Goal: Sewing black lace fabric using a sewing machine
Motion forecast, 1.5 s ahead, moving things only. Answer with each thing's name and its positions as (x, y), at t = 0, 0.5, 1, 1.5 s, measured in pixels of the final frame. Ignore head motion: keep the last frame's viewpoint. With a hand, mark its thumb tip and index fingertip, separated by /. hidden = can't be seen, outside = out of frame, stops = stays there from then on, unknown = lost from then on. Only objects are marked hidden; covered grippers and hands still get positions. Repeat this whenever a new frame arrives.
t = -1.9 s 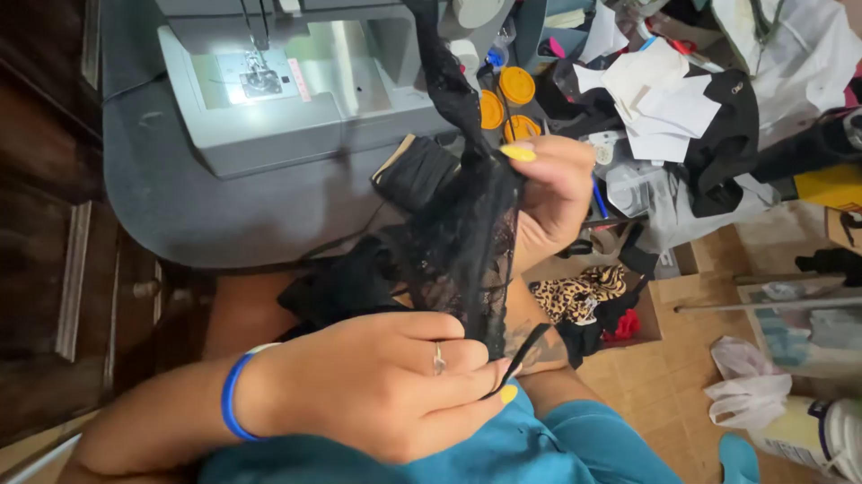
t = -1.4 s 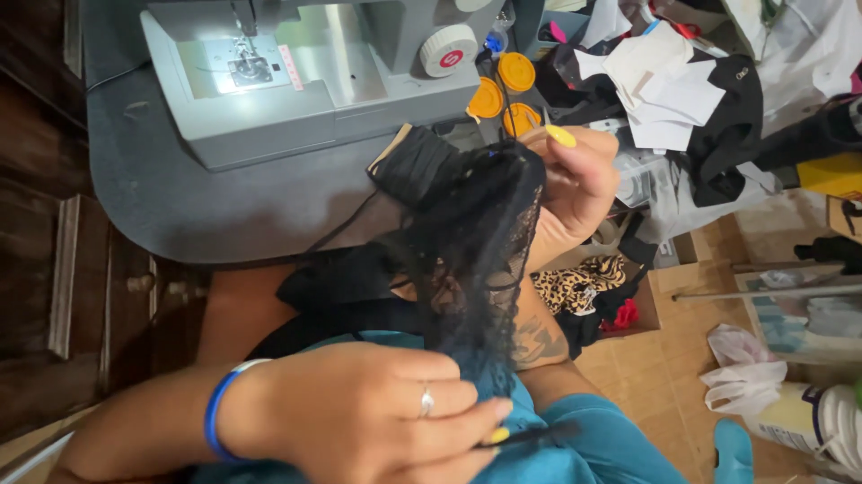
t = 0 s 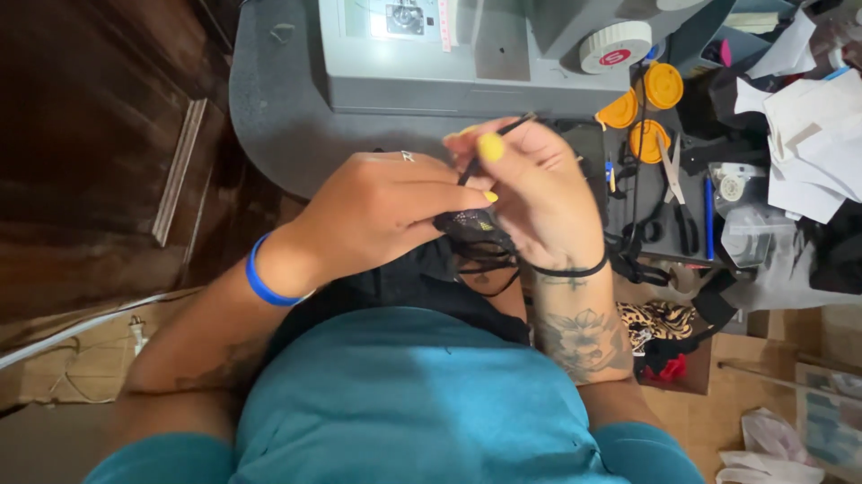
black lace fabric: (451, 231) (327, 356) (379, 256) (379, 256)
black elastic strap: (474, 161) (711, 198) (408, 86) (413, 149)
left hand: (451, 207)/(478, 202) (136, 392)/(174, 325) (420, 141)/(398, 111) (422, 109)/(405, 80)
right hand: (488, 145)/(477, 140) (774, 80)/(764, 83) (401, 50)/(419, 51) (406, 39)/(399, 21)

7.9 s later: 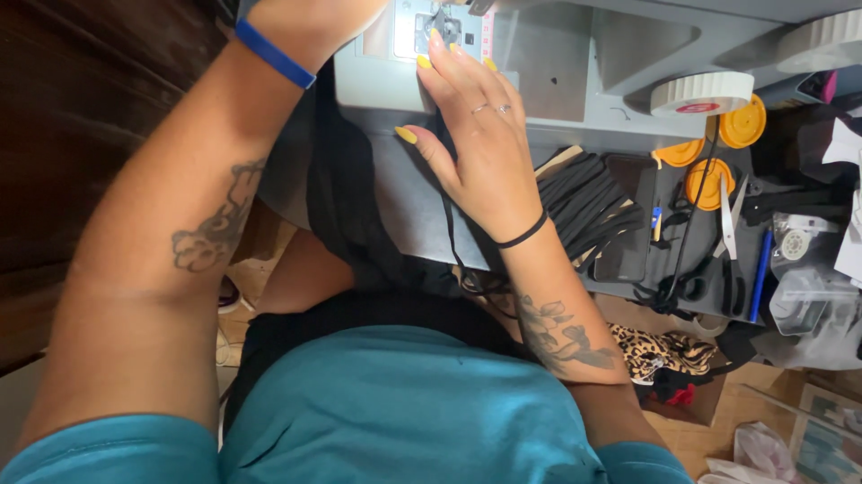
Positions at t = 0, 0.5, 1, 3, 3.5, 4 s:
black elastic strap: (448, 222) (451, 226) (445, 171) (448, 163) stops
right hand: (405, 128)/(422, 71) (407, 130)/(421, 73) (447, 155)/(447, 123) (788, 174)/(740, 172) unknown

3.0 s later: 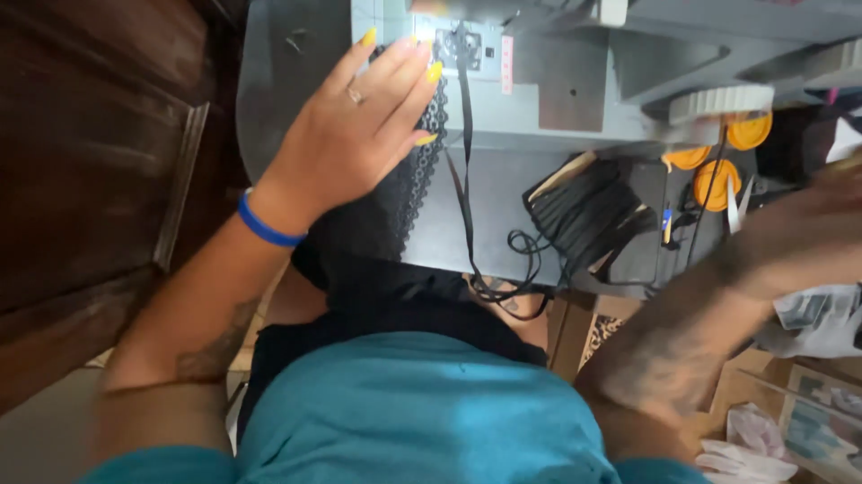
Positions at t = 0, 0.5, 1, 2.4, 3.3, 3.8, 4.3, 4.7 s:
black lace fabric: (374, 202) (383, 200) (385, 205) (387, 223) (382, 210) (386, 213) (392, 207) (397, 204)
black elastic strap: (467, 175) (467, 175) (467, 175) (467, 175) (467, 175) (491, 152) (464, 147) (460, 149)
left hand: (432, 122)/(431, 80) (418, 122)/(435, 74) (414, 124)/(429, 75) (421, 113)/(433, 79) (427, 127)/(433, 76) (432, 129)/(439, 83) (443, 121)/(448, 63) (447, 115)/(446, 59)

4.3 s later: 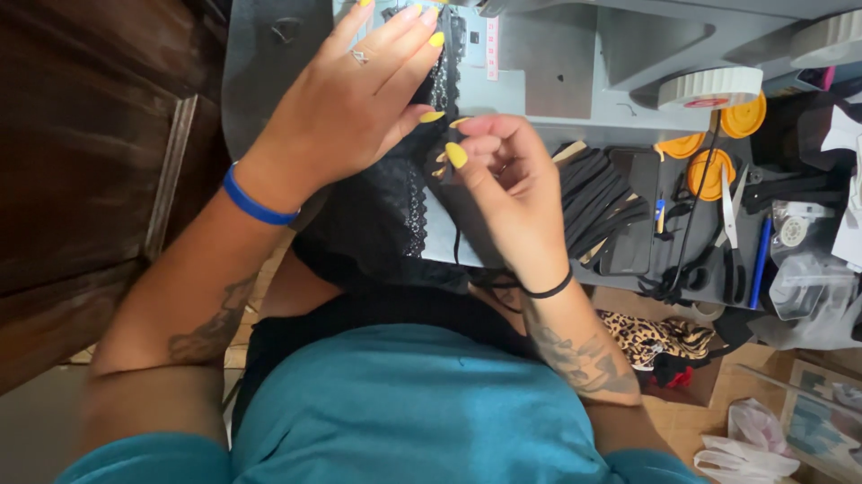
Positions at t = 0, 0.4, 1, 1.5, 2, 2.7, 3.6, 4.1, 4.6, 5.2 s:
black lace fabric: (380, 195) (385, 191) (385, 189) (389, 191) (389, 191) (390, 190) (389, 181) (389, 182) (385, 182) (390, 175)
black elastic strap: (453, 134) (448, 136) (455, 136) (450, 126) (443, 143) (445, 146) (436, 163) (448, 192) stops
left hand: (430, 107)/(434, 47) (435, 101)/(432, 43) (426, 81)/(432, 39) (425, 81)/(429, 23) (425, 69)/(422, 32) (427, 75)/(430, 24) (439, 89)/(443, 41) (437, 88)/(441, 38) (430, 81)/(438, 35) (393, 66)/(423, 25)
right hand: (457, 153)/(465, 133) (452, 156)/(462, 135) (467, 148)/(473, 136) (462, 132)/(468, 115) (447, 160)/(453, 145) (454, 164)/(452, 147) (450, 171)/(451, 165) unknown

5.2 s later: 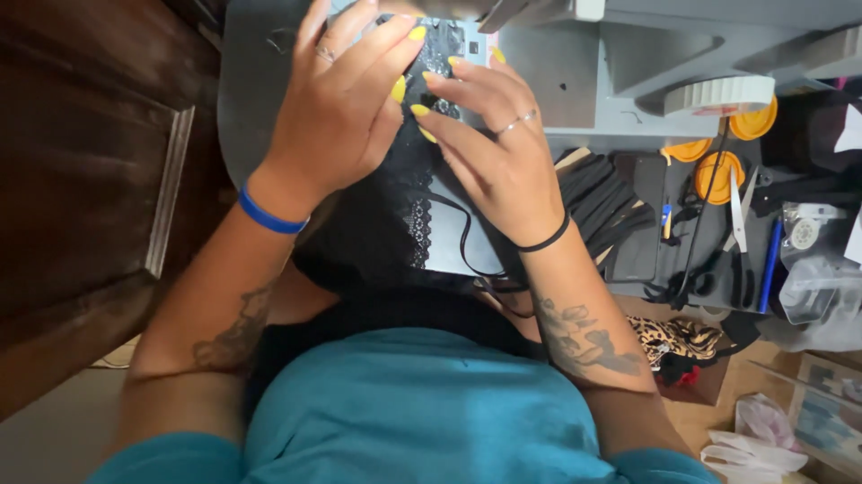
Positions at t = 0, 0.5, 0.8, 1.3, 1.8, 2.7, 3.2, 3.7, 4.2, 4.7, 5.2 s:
black lace fabric: (388, 195) (389, 189) (395, 185) (390, 178) (392, 182) (394, 178) (393, 181) (395, 178) (394, 179) (396, 176) (402, 172)
black elastic strap: (451, 202) (450, 180) (451, 178) (452, 122) (450, 134) (449, 130) (449, 132) (449, 131) (448, 126) (445, 136) (465, 128)
left hand: (389, 84)/(419, 41) (383, 84)/(418, 38) (380, 74)/(418, 36) (395, 75)/(416, 37) (392, 75)/(419, 38) (399, 75)/(422, 40) (400, 77)/(421, 39) (407, 72)/(417, 35) (425, 97)/(420, 45) (426, 128)/(412, 62) (414, 141)/(410, 62)
right hand: (440, 131)/(422, 113) (425, 140)/(424, 133) (433, 139)/(423, 123) (467, 76)/(452, 56) (465, 92)/(441, 81) (464, 97)/(444, 82) (464, 97)/(445, 81) (467, 93)/(445, 76) (464, 87)/(444, 69) (456, 101)/(443, 78) (476, 84)/(457, 75)

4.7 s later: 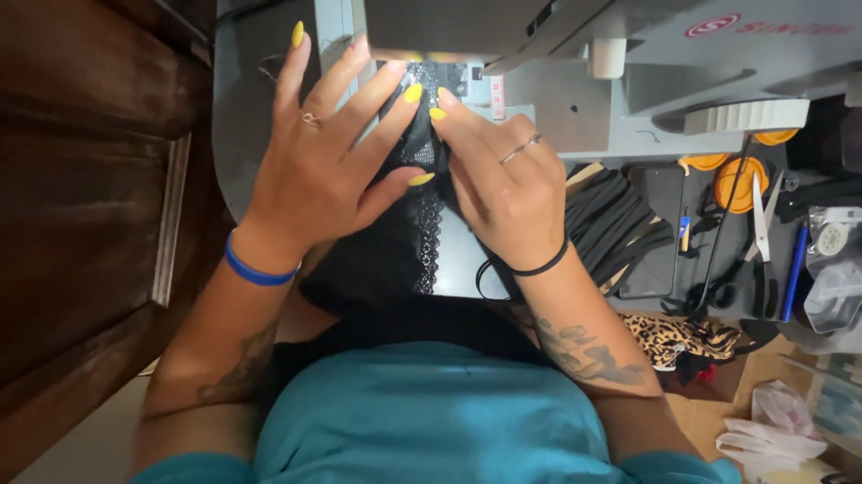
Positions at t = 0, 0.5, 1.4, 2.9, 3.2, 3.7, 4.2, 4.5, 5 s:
black elastic strap: (447, 168) (469, 159) (458, 179) (462, 185) (463, 185) (465, 192) stops
left hand: (426, 173)/(409, 100) (415, 185)/(407, 102) (415, 191)/(411, 132) (417, 186)/(413, 128) stops
right hand: (458, 142)/(443, 118) (478, 121)/(458, 112) (466, 133)/(444, 109) (477, 140)/(448, 122) (496, 131)/(451, 110) (477, 141)/(450, 113) (477, 135)/(448, 105) (518, 119)/(482, 96) (488, 131)/(448, 116)

